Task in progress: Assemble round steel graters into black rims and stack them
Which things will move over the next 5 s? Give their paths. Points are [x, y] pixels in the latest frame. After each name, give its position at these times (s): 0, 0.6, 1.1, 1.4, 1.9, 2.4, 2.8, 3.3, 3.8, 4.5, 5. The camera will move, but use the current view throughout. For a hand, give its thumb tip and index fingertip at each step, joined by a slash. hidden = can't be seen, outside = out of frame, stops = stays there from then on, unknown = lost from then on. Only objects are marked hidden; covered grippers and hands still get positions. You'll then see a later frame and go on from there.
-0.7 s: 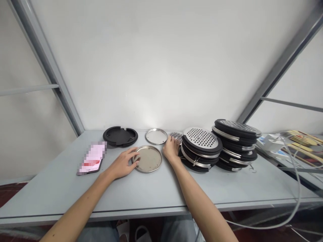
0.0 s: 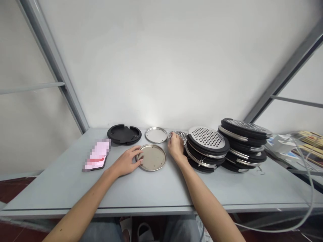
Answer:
shallow round steel tray: [151, 157] [150, 159] [150, 158] [151, 158] [152, 156] [151, 156] [151, 156] [151, 156] [152, 161] [148, 170] [151, 165]
perforated steel grater disc: [178, 137] [150, 150] [150, 156] [150, 157] [151, 156] [151, 156] [152, 157] [151, 156] [152, 161] [149, 169] [151, 164]
left hand: [141, 160]/[144, 153] [138, 153]/[140, 146] [140, 157]/[143, 151] [140, 154]/[143, 151] [141, 159]/[142, 151] [141, 158]/[144, 153] [142, 158]/[146, 154] [141, 158]/[144, 153] [147, 165]/[141, 168] [148, 162]/[150, 155] [145, 167]/[145, 156]
right hand: [172, 140]/[171, 134] [154, 162]/[148, 154] [154, 164]/[147, 157] [152, 164]/[146, 157] [151, 165]/[147, 155] [153, 165]/[152, 152] [152, 165]/[154, 150] [151, 162]/[153, 149] [163, 152]/[159, 151] [161, 153]/[155, 151] [161, 156]/[155, 153]

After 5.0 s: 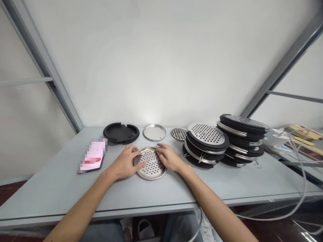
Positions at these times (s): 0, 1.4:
left hand: [145, 166]/[144, 155] [145, 181]/[146, 151]

